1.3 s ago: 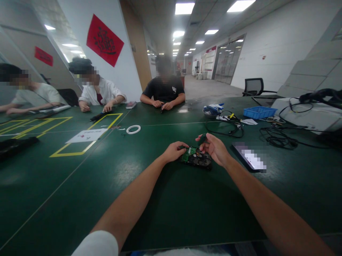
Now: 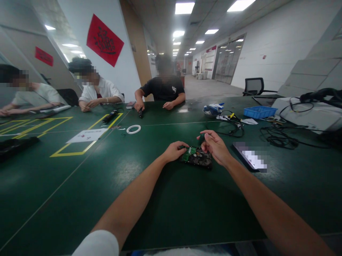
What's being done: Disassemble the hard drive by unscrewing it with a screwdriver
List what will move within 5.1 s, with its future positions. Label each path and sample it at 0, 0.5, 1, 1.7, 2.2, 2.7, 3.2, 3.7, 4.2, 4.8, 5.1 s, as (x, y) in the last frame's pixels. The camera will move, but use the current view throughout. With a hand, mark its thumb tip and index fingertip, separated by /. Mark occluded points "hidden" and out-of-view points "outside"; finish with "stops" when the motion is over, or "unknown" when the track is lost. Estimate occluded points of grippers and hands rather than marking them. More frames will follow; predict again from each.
left hand: (186, 150)/(189, 147) (185, 150)/(188, 147) (185, 150)/(188, 147) (186, 150)/(189, 147) (184, 151)/(187, 147) (171, 140)/(172, 137) (177, 144)/(177, 144) (177, 144)/(177, 145) (184, 155)/(185, 155) (184, 158)/(186, 160) (183, 160)/(186, 161)
right hand: (205, 134)/(202, 133) (205, 135)/(206, 135) (205, 136)/(201, 135) (204, 136)/(204, 133) (207, 135)/(203, 133) (202, 139)/(203, 130) stops

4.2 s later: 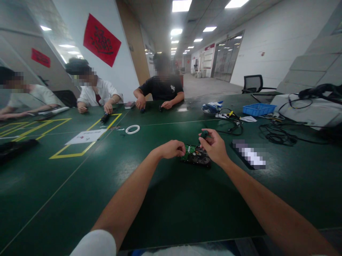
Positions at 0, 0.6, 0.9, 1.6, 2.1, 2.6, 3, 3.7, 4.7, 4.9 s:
hard drive with green circuit board: (195, 156) (195, 156) (195, 156) (195, 156) (195, 156) (195, 156) (194, 155) (194, 154) (191, 150) (191, 150)
left hand: (183, 154)/(184, 154) (183, 157)/(185, 159) (182, 159)/(185, 160) (183, 152)/(184, 153) (182, 157)/(183, 158) (183, 156)/(184, 157) (188, 150)/(188, 143) (188, 152)/(188, 143) (182, 144)/(185, 143) (180, 150)/(184, 144)

